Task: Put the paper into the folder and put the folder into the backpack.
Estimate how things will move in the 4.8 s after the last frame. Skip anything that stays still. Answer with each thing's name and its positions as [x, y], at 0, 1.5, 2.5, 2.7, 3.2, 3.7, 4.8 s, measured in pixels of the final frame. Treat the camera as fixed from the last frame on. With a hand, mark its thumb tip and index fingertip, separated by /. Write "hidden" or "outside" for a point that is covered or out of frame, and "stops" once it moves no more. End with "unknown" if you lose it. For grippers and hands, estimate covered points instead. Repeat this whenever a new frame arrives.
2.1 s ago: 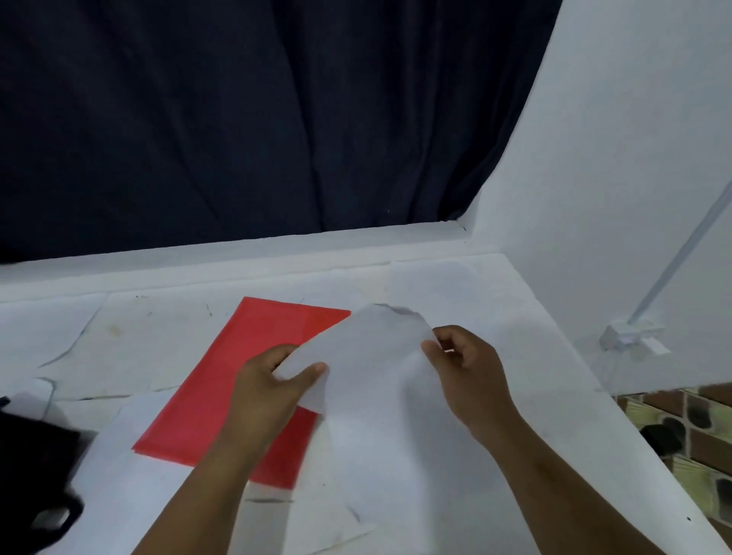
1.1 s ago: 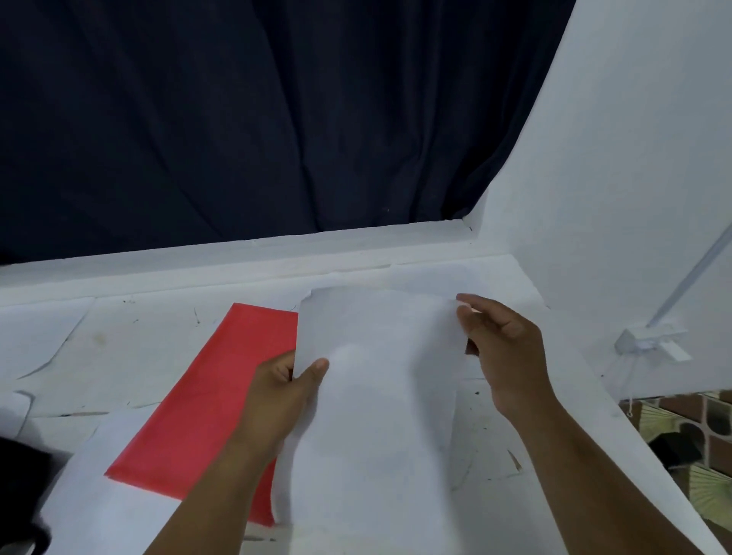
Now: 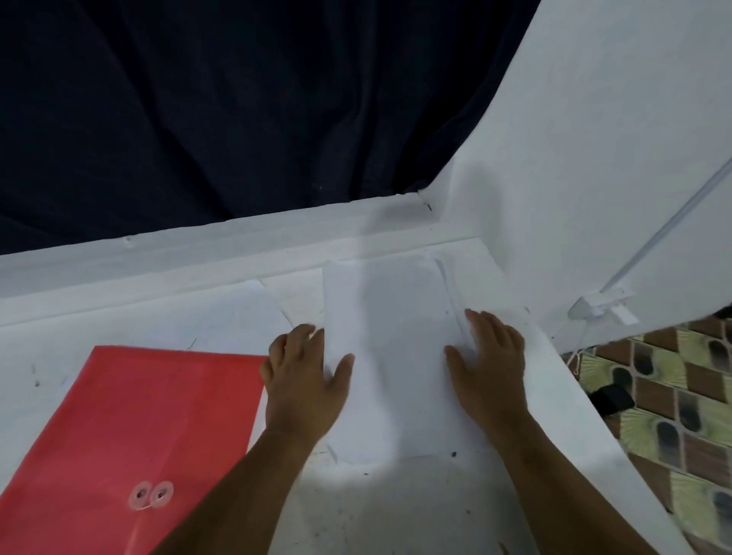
stack of white paper: [395, 360] [265, 546] outside outside outside [356, 550] [356, 550]
white paper sheet: [212, 323] [212, 323] [212, 323] [212, 323] [212, 323] [212, 323] [243, 328]
left hand: [347, 357]/[324, 341] outside outside outside outside outside outside
right hand: [450, 351]/[469, 319] outside/[394, 542] outside outside outside [400, 461]/[403, 446] [300, 319]/[298, 316]

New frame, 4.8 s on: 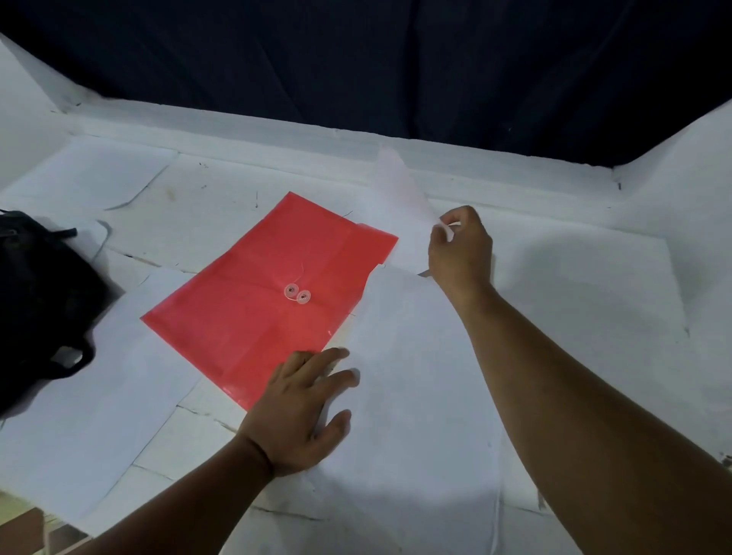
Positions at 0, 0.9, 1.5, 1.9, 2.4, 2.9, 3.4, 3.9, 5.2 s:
white paper sheet: [403, 212] [449, 273] [412, 436] [409, 416] [415, 403] [414, 405] [415, 403] [414, 401] hidden
left hand: [348, 413]/[354, 380] [341, 411]/[350, 385] [337, 393]/[349, 361] [346, 406]/[345, 379] [349, 402]/[345, 376] [352, 404]/[347, 374] [354, 406]/[349, 371] [353, 402]/[349, 367] [121, 460]/[110, 404]
right hand: [446, 227]/[445, 223] [666, 214]/[672, 194] [512, 344]/[518, 322] [485, 320]/[481, 308] [496, 316]/[498, 313] [511, 313]/[507, 317] [517, 312]/[509, 318] [480, 356]/[491, 322] [215, 424]/[216, 397]

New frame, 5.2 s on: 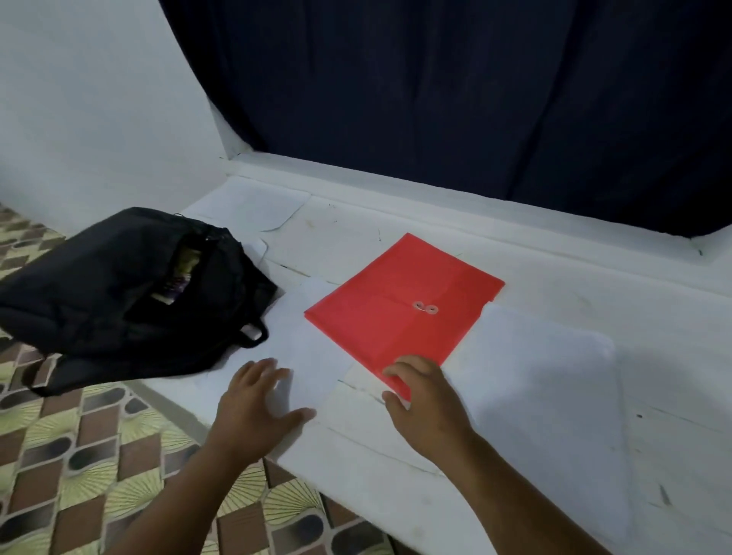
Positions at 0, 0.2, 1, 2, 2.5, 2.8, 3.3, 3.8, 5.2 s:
stack of white paper: [543, 406] [543, 406] [543, 406] [543, 406] [543, 406] [543, 406] [550, 412] [545, 409] [469, 309]
white paper sheet: [286, 360] [286, 360] [279, 334] [350, 315] [510, 397] [531, 416] [536, 412] [531, 409] hidden
left hand: [314, 408]/[288, 371] [299, 408]/[284, 367] [268, 352]/[263, 368] [303, 306]/[304, 285] [465, 357]/[467, 346] [486, 394]/[481, 352] [482, 388]/[484, 366] [488, 390]/[482, 381] [278, 224]/[273, 203]
right hand: [386, 391]/[384, 371] [355, 397]/[352, 375] [315, 344]/[313, 358] [401, 290]/[394, 303] [598, 392]/[604, 385] [613, 434]/[626, 408] [617, 456]/[617, 431] [611, 446]/[605, 435] [311, 249]/[313, 243]

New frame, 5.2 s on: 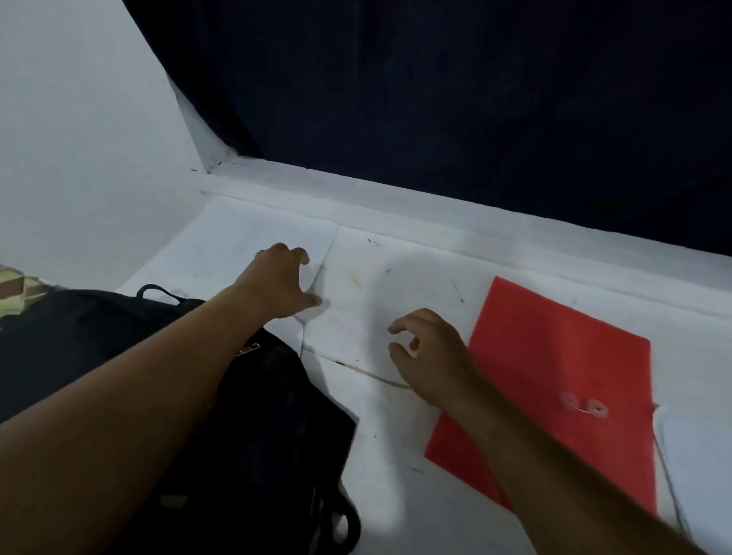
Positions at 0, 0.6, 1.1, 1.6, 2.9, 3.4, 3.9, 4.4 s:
stack of white paper: [700, 475] [700, 475] [700, 475] [700, 475] outside outside stops
white paper sheet: [246, 246] [284, 262] [402, 328] [561, 421] outside outside outside hidden
left hand: [322, 297]/[304, 259] [327, 288]/[323, 295] [376, 314]/[371, 301] [498, 407]/[503, 398] outside outside outside outside
right hand: [390, 344]/[387, 331] [367, 288]/[369, 287] [473, 342]/[464, 324] outside outside outside outside outside

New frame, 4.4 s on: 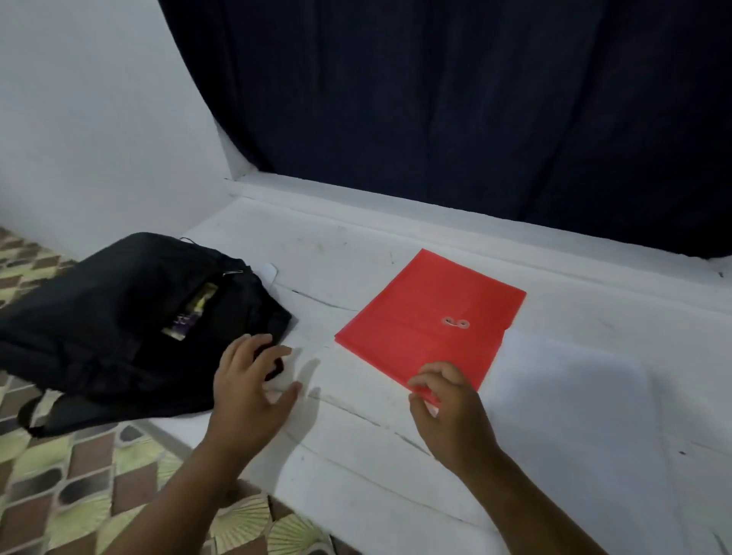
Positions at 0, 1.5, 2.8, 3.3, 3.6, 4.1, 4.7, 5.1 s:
stack of white paper: [583, 435] [583, 435] [583, 435] [583, 435] [583, 435] [583, 435] [559, 449] [563, 451]
black backpack: [132, 326] [101, 294] [105, 313] [131, 319] [222, 316] stops
white paper sheet: [264, 274] [218, 323] [273, 342] [385, 348] [494, 387] [573, 456] [563, 451] hidden
left hand: [299, 380]/[285, 353] [76, 257]/[87, 259] [111, 270]/[107, 277] [272, 325]/[275, 300] [387, 383]/[388, 379] [501, 469]/[486, 438] [495, 464]/[481, 447] [491, 460]/[481, 446]
right hand: [413, 399]/[411, 390] [223, 312]/[254, 288] [286, 343]/[292, 341] [410, 352]/[414, 339] [536, 409]/[533, 401] [654, 506]/[685, 476] [628, 497]/[665, 476] [633, 503]/[651, 473]

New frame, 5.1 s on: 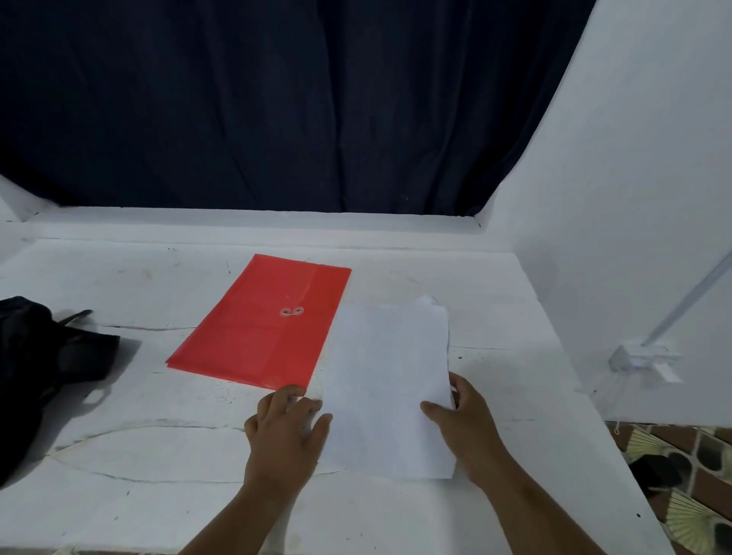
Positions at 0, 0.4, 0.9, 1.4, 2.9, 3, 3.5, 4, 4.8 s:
stack of white paper: [387, 389] [390, 386] [340, 317] [315, 309] [407, 355] [411, 355] [422, 355] stops
red plastic folder: [269, 320] [269, 320] [269, 320] [269, 320] [269, 320] [266, 328] [261, 334] [269, 351] [255, 361]
left hand: [324, 417]/[320, 410] [324, 422]/[323, 410] [291, 329]/[298, 313] [272, 317]/[248, 288] [303, 357]/[289, 343] [301, 368]/[275, 344] [294, 380]/[288, 351] [324, 393]/[332, 395] [279, 368]/[275, 346]
right hand: [426, 406]/[435, 379] [438, 403]/[430, 379] [393, 344]/[387, 317] [357, 332]/[372, 305] [454, 375]/[460, 354] [460, 375]/[468, 352] [396, 359]/[404, 332] [348, 361]/[339, 344] [350, 382]/[354, 358]

